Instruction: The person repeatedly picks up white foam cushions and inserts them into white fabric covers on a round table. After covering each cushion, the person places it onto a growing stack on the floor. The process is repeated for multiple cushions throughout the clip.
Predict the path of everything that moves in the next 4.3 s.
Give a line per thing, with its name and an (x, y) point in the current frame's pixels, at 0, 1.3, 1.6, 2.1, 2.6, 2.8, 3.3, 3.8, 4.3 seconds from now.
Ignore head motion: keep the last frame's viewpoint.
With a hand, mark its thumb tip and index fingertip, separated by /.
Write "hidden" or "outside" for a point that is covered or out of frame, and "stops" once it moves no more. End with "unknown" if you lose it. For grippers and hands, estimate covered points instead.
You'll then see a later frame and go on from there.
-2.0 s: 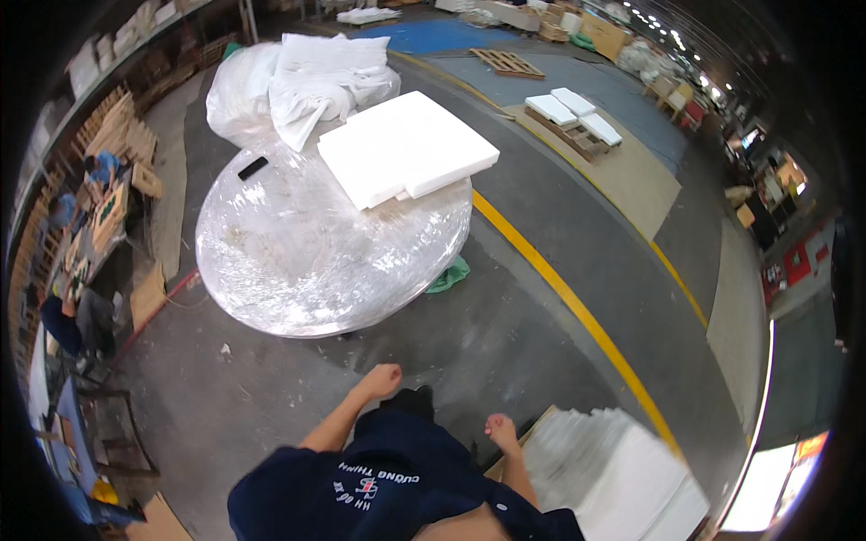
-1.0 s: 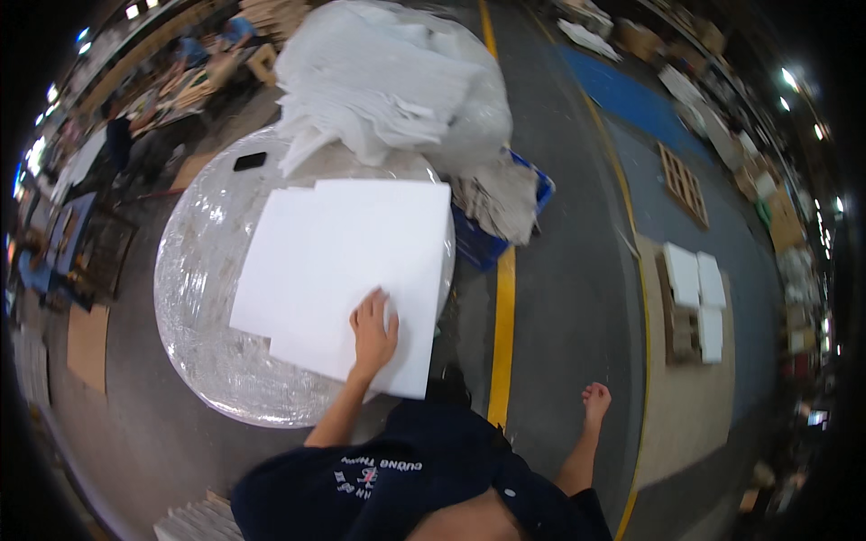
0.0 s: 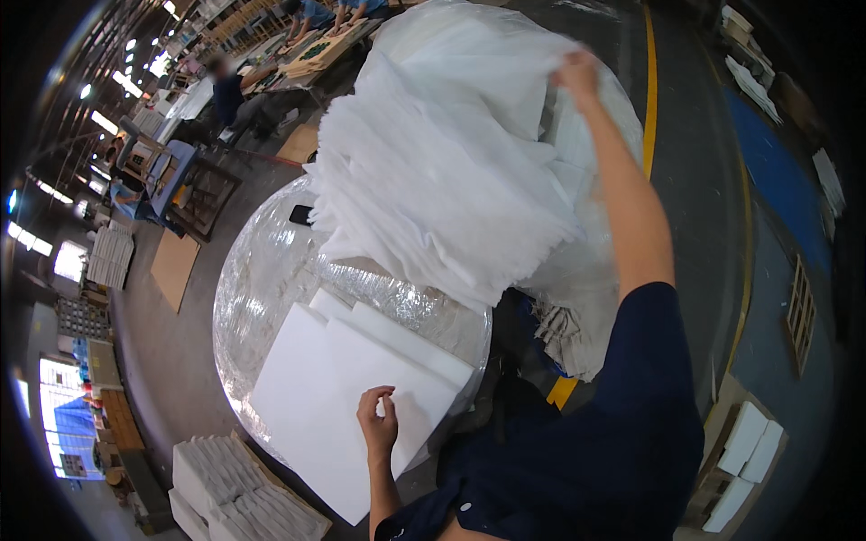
white batting sheet: (494, 68) (572, 490) (561, 500) (566, 468) (599, 438) (563, 432) (577, 480) (547, 462) (509, 494)
left hand: (384, 395)/(389, 391) (528, 464)/(524, 473) (543, 487)/(543, 481) (492, 476)/(520, 461) (469, 431)/(488, 417) (426, 415)/(442, 394) (567, 474)/(585, 447) (501, 489)/(494, 474) (469, 527)/(460, 510)
right hand: (557, 53)/(558, 53) (500, 506)/(497, 494) (551, 492)/(556, 469) (588, 464)/(590, 447) (654, 431)/(659, 420) (644, 434)/(649, 415) (562, 495)/(571, 460) (611, 445)/(613, 432) (637, 442)/(633, 436)

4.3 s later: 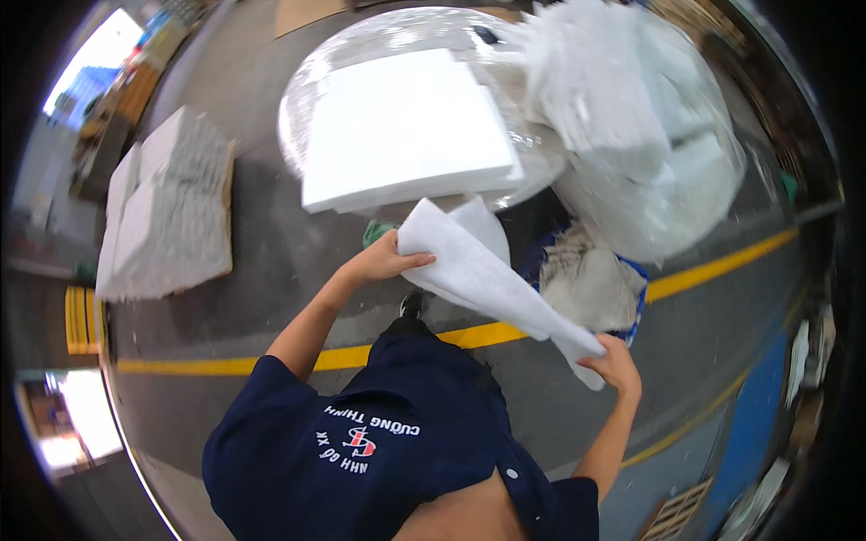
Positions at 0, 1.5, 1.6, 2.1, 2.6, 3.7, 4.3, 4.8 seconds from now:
white batting sheet: (480, 277) (390, 88) (391, 113) (403, 149) (409, 142) (407, 148) (404, 141) (403, 149)
left hand: (433, 260)/(432, 248) (289, 154)/(299, 148) (301, 196)/(309, 183) (295, 228)/(299, 225) (317, 87)/(327, 102) (348, 89)/(329, 106) (314, 125)/(300, 129) (309, 213)/(307, 218)
right hand: (593, 354)/(594, 345) (517, 133)/(508, 108) (512, 175)/(503, 151) (528, 184)/(536, 187) (479, 67)/(481, 74) (441, 66)/(464, 74) (502, 93)/(511, 97) (523, 180)/(525, 188)

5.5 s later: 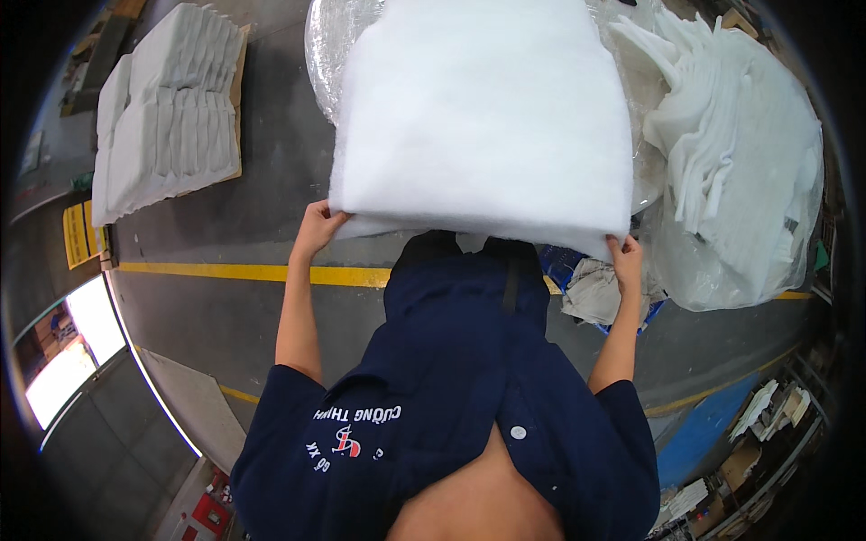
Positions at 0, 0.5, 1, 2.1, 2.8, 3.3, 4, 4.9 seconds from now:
white batting sheet: (483, 119) (485, 127) (488, 98) (496, 92) (519, 131) stops
off-white fabric cushion cover: (595, 291) (595, 291) (595, 291) (595, 291) (595, 291) (645, 304) (763, 425) (661, 468)
left hand: (353, 214)/(349, 212) (466, 239)/(470, 220) (430, 170)/(416, 141) (386, 25)/(383, 45) (591, 56)/(579, 44) (623, 152)/(597, 144) (618, 163)/(626, 157) (715, 359)/(719, 362)
right hand: (606, 236)/(607, 235) (527, 237)/(518, 221) (573, 194)/(597, 174) (632, 87)/(634, 88) (575, 306)/(574, 306) (585, 274)/(591, 282) (676, 372)/(675, 366) (648, 435)/(654, 432)

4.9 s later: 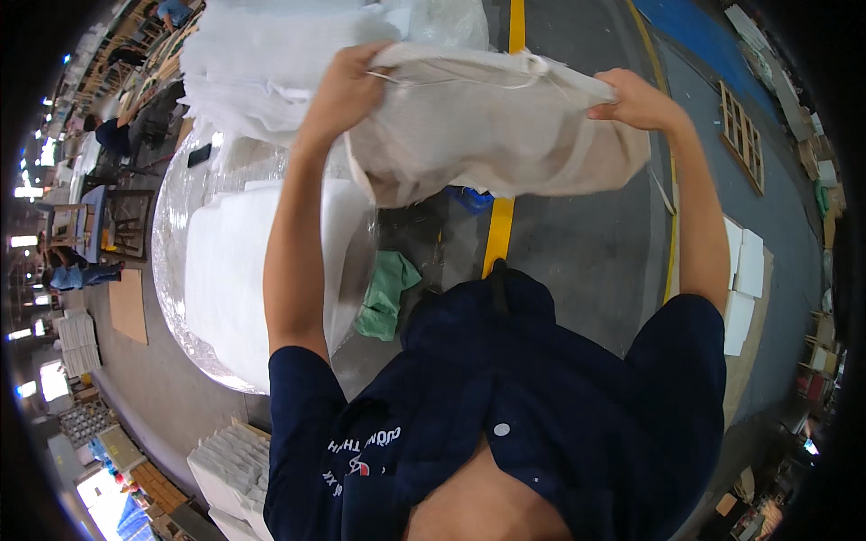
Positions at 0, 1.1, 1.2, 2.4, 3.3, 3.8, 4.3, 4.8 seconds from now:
off-white fabric cushion cover: (487, 124) (559, 131) (556, 131) (544, 215) (570, 207) (546, 173) (350, 26) (104, 115)
left hand: (386, 69)/(402, 53) (451, 91)/(439, 82) (472, 127)/(461, 124) (416, 196)/(431, 191) (442, 248)/(452, 241) (397, 199)/(416, 179) (109, 237)/(95, 195) (85, 433)/(71, 413)
right hand: (588, 105)/(589, 95) (641, 74)/(620, 76) (631, 70)/(611, 71) (675, 214)/(660, 205) (698, 162)/(676, 157) (703, 143)/(682, 128) unknown

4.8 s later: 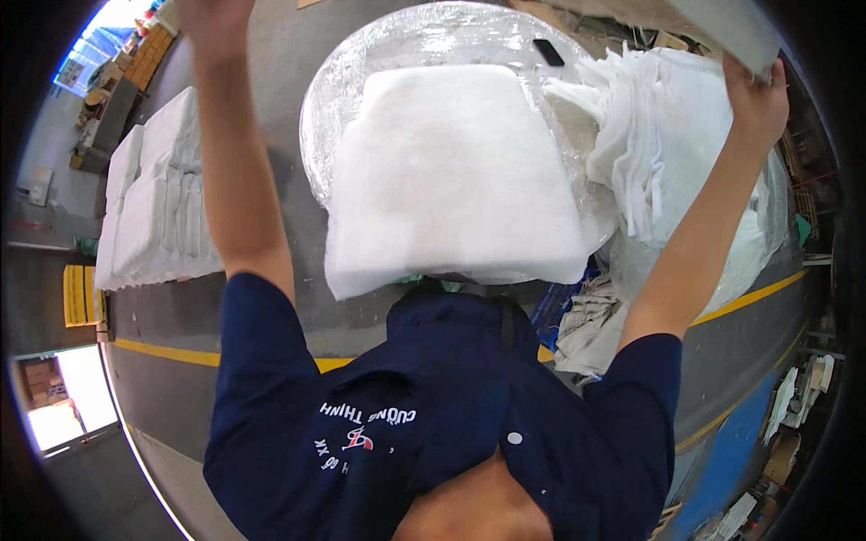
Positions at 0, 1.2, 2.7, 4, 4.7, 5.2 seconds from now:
off-white fabric cushion cover: (690, 20) (447, 177) (441, 173) (435, 158) (445, 170) (443, 168)
left hand: outside (311, 221)/(313, 223) (360, 103)/(362, 115) (359, 97)/(359, 97) (338, 134)/(345, 142) (334, 130)/(335, 133)
right hand: (769, 63)/(752, 34) (582, 227)/(581, 225) (489, 81)/(501, 87) (493, 74)/(499, 80) (524, 106)/(525, 118) (519, 95)/(527, 101)

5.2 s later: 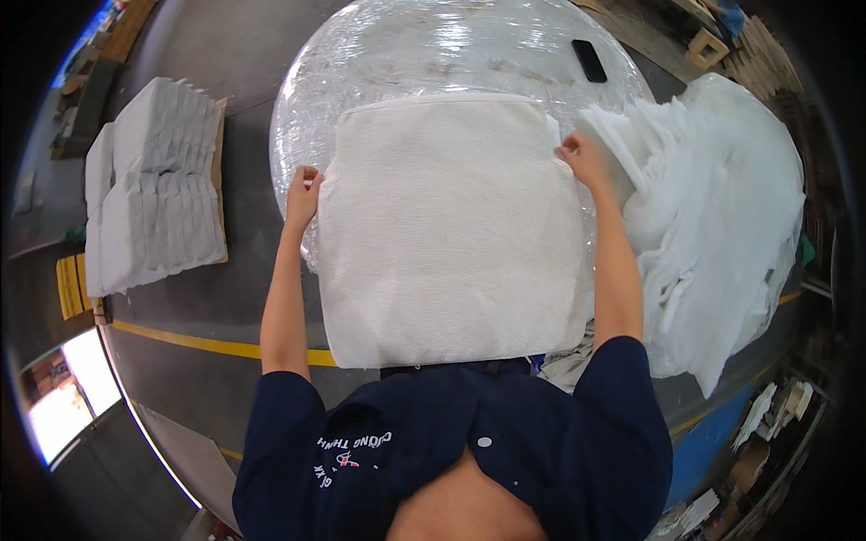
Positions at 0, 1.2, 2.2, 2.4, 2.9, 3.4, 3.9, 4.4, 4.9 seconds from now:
off-white fabric cushion cover: (451, 233) (446, 236) (453, 264) (451, 260) (447, 249) (452, 238) (445, 233) (440, 234) (447, 239)
left hand: (324, 169)/(325, 169) (388, 111)/(371, 111) (347, 229)/(323, 206) (345, 320)/(327, 308) (330, 325)/(348, 311) (341, 315)/(347, 309) (379, 212)/(348, 186) (352, 154)/(347, 177) (339, 198)/(334, 201)
right hand: (557, 144)/(565, 149) (459, 109)/(473, 102) (565, 191)/(581, 168) (550, 308)/(582, 292) (592, 290)/(582, 282) (589, 292)/(587, 287) (503, 214)/(536, 182) (528, 143)/(550, 161) (568, 205)/(571, 209)

